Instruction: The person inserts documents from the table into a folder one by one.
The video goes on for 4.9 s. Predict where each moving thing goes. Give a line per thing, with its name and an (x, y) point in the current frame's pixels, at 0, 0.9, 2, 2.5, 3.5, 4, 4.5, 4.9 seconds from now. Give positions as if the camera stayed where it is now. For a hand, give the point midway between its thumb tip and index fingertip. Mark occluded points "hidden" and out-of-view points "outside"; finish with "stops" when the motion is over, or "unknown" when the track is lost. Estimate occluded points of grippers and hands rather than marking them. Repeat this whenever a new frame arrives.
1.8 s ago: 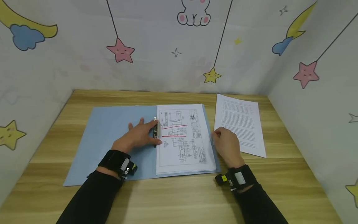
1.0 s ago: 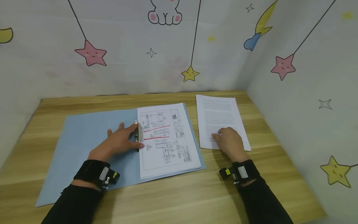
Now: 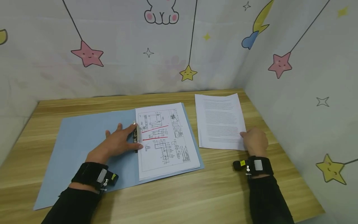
full-page text sheet: (220, 121) (210, 113) (173, 135) (167, 136) stops
right hand: (239, 134) (229, 126) (195, 140) (190, 140) (187, 141) (189, 138) (180, 139) (184, 134)

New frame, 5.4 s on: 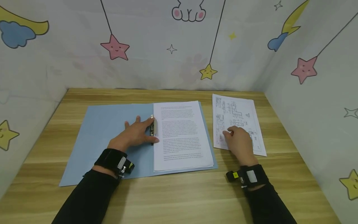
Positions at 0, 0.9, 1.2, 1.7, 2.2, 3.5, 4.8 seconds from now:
technical drawing sheet with red stamp: (237, 124) (234, 124) (233, 123) (234, 123) (228, 115) (187, 132) (180, 134)
right hand: (222, 131) (250, 139) (251, 138) (255, 133) (245, 128) (209, 139) (201, 140)

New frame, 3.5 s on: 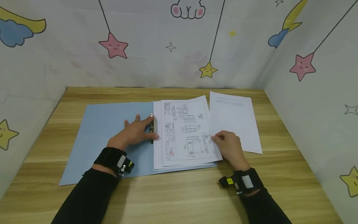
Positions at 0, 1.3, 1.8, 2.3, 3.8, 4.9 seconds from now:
technical drawing sheet with red stamp: (187, 131) (180, 133) (180, 132) (178, 128) stops
mostly blank sheet with a few text lines: (234, 121) (234, 121) (234, 121) (234, 121) (234, 121) (242, 120)
right hand: (210, 137) (202, 139) (202, 136) (206, 133) (248, 137) (260, 134)

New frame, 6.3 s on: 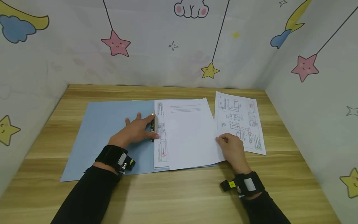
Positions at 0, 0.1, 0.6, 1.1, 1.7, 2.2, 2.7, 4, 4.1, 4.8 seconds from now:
mostly blank sheet with a few text lines: (192, 133) (191, 131) (183, 131) stops
right hand: (214, 138) (213, 138) (206, 136) (203, 137) (203, 137) (203, 137) (210, 131) (251, 140) (252, 140) (255, 136)

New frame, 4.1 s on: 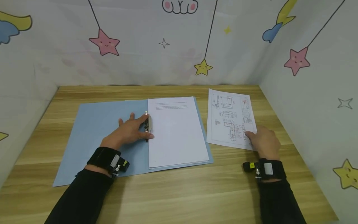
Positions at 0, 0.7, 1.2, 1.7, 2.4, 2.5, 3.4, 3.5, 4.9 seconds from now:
technical drawing sheet with red stamp: (230, 119) (232, 119) (238, 110) (213, 114) (185, 129) (185, 129) (179, 130) (177, 130) (176, 131)
right hand: (246, 136) (249, 133) (256, 120) (235, 123) (209, 132) (208, 132) (203, 132) (202, 132) (200, 134)

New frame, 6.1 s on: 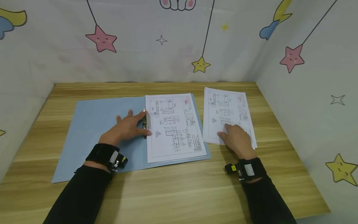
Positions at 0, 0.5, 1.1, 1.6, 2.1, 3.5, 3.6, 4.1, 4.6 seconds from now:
technical drawing sheet with red stamp: (228, 116) (229, 119) (233, 118) (242, 108) (211, 112) (178, 125) (176, 125) (173, 126) (172, 126)
right hand: (219, 129) (241, 127) (252, 130) (256, 118) (230, 122) (201, 129) (200, 129) (197, 129) (195, 130)

